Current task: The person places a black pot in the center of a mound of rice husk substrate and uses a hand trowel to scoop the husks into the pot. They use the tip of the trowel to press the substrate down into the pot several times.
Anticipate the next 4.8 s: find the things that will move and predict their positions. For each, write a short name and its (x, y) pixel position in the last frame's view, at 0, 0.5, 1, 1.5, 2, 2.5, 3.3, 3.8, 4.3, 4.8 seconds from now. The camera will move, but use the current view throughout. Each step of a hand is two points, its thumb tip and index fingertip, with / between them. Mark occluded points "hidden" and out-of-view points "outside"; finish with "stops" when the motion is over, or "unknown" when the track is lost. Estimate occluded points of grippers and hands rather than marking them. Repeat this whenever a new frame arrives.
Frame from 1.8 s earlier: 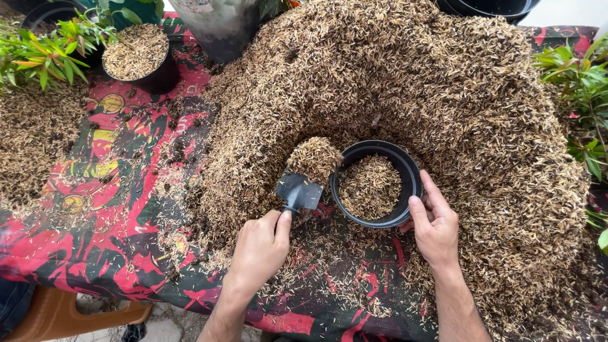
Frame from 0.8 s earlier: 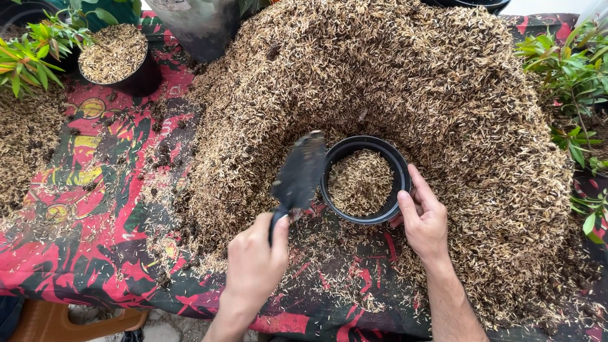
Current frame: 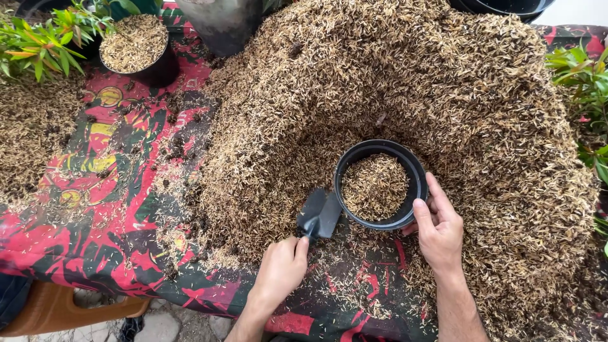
black hand trowel: (315, 220) (315, 193) (313, 188) (308, 181) (347, 193) (318, 180) (307, 211) (314, 191) (311, 187) (325, 187)
left hand: (305, 240)/(306, 258) (313, 211)/(313, 227) (304, 207)/(308, 224) (294, 200)/(296, 216) (334, 211)/(322, 222) (306, 214)/(301, 213) (300, 234)/(300, 248) (316, 212)/(313, 224) (304, 208)/(302, 219) (313, 211)/(307, 218)

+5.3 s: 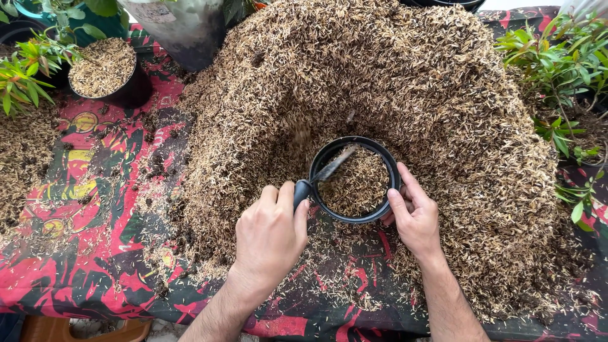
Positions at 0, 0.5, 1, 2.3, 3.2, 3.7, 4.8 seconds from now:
black hand trowel: (317, 179) (348, 163) (391, 142) (389, 156) (387, 146) (374, 161) (377, 165)
left hand: (306, 203)/(293, 194) (350, 159)/(356, 147) (316, 174)/(305, 157) (310, 168)/(308, 156) (299, 173)/(307, 159) (308, 161)/(321, 152) (311, 158)/(324, 150)
right hand: (391, 193)/(401, 163) (346, 183)/(359, 132) (401, 120)/(419, 125) (471, 135)/(432, 157) (474, 117)/(436, 148) (425, 137)/(403, 161) (433, 148)/(409, 172)

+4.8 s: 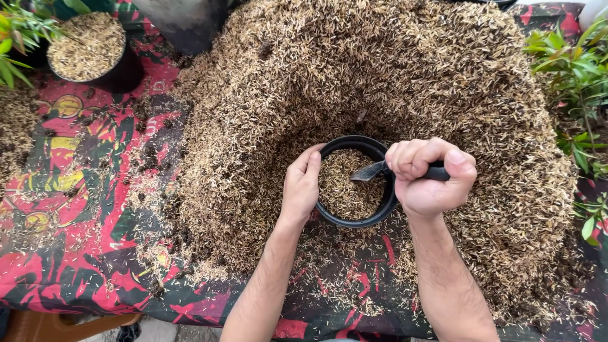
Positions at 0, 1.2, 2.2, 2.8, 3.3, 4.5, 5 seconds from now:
black hand trowel: (389, 168) (397, 178) (401, 179) (433, 166) (409, 183) (408, 185) (428, 181)
round black plastic pot: (354, 181) (360, 191) (358, 188) (363, 182) (364, 190) (369, 193) (366, 186)
left hand: (315, 153)/(328, 144) (336, 159)/(343, 146) (330, 152)/(341, 144) (324, 167)/(330, 154) (339, 154)/(348, 146) (335, 159)/(348, 151) (324, 161)/(333, 151)
right hand: (452, 154)/(423, 177) (457, 168)/(428, 191) (461, 172)/(431, 192) (536, 163)/(485, 183) (473, 176)/(441, 196) (470, 179)/(439, 199) (532, 175)/(484, 191)

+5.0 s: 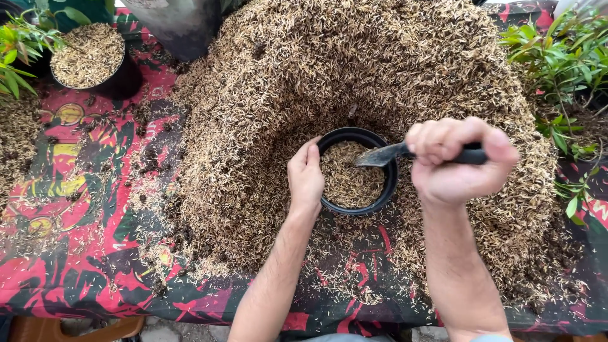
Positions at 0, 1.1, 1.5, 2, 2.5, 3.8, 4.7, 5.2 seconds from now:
black hand trowel: (404, 152) (409, 152) (405, 161) (395, 162) (416, 166) (407, 170) (421, 168) (405, 171)
round black plastic pot: (353, 171) (357, 170) (358, 172) (358, 175) (360, 175) (364, 177) stops
left hand: (313, 149)/(322, 139) (317, 146)/(328, 136) (321, 146)/(329, 138) (329, 141)/(341, 132) (327, 146)/(331, 136) (331, 146)/(342, 140) (336, 145)/(342, 140) (343, 144)/(354, 142)
right hand: (493, 136)/(454, 157) (492, 142)/(450, 160) (474, 151)/(443, 172) (447, 149)/(421, 170) (491, 155)/(451, 173) (465, 165)/(434, 185) (495, 161)/(458, 179) (456, 159)/(426, 181)

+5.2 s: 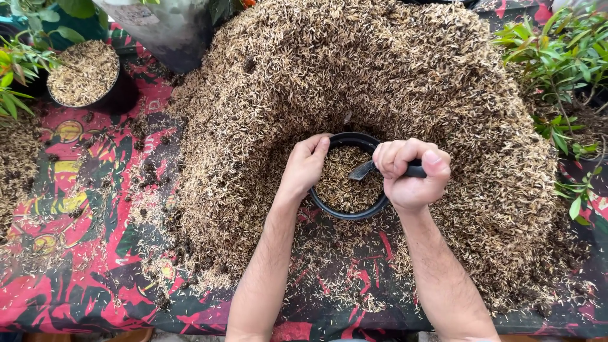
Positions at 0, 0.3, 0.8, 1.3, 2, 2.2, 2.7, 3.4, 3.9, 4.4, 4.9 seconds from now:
black hand trowel: (380, 166) (387, 153) (389, 164) (380, 163) (347, 170) (348, 167) (377, 167) (359, 168) (382, 164) (369, 158) (411, 221)
round black plastic pot: (349, 177) (349, 169) (347, 172) (348, 175) (343, 174) (343, 175) (342, 171) (343, 174) (343, 173) (341, 171) (343, 197)
left hand: (324, 142)/(336, 139) (311, 140)/(323, 135) (312, 142)/(325, 137) (315, 146)/(329, 139) (310, 144)/(325, 137) (308, 145)/(323, 139) (309, 141)/(317, 133) (308, 143)/(323, 137) (300, 155)/(313, 145) (297, 151)/(309, 142) (346, 239)/(363, 243)
right hand: (429, 152)/(402, 175) (469, 145)/(424, 166) (449, 152)/(418, 176) (432, 145)/(405, 169) (386, 151)/(368, 179) (393, 143)/(375, 170) (465, 156)/(420, 179) (409, 145)/(386, 171) (461, 147)/(416, 166) (419, 128)/(390, 153) (503, 289)/(490, 256)

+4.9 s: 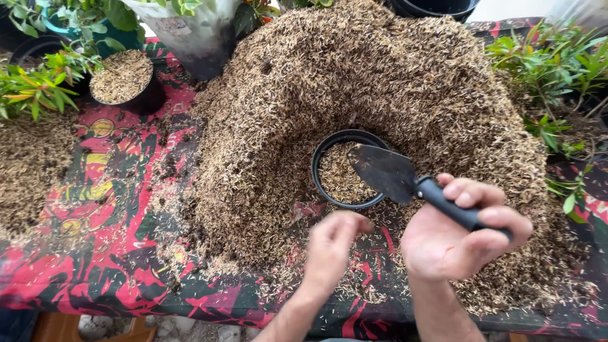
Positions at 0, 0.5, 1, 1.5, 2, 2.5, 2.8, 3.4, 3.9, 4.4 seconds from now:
black hand trowel: (416, 187) (365, 204) (286, 214) (281, 262) (286, 228) (293, 200) (289, 201) (282, 189) (310, 182) (316, 177)
left hand: (354, 221)/(370, 225) (361, 224)/(368, 222) (285, 246)/(286, 230) (275, 286)/(263, 296) (283, 248)/(278, 259) (293, 216)/(286, 224) (287, 217)/(283, 225) (273, 207)/(264, 216) (300, 199)/(287, 205) (307, 197)/(290, 190)
right hand: (500, 240)/(489, 218) (359, 276)/(368, 270) (382, 208)/(390, 194) (381, 193)/(399, 164) (376, 195)/(397, 164) (379, 195)/(397, 165) (379, 195)/(399, 165) (382, 192)/(397, 162) stops

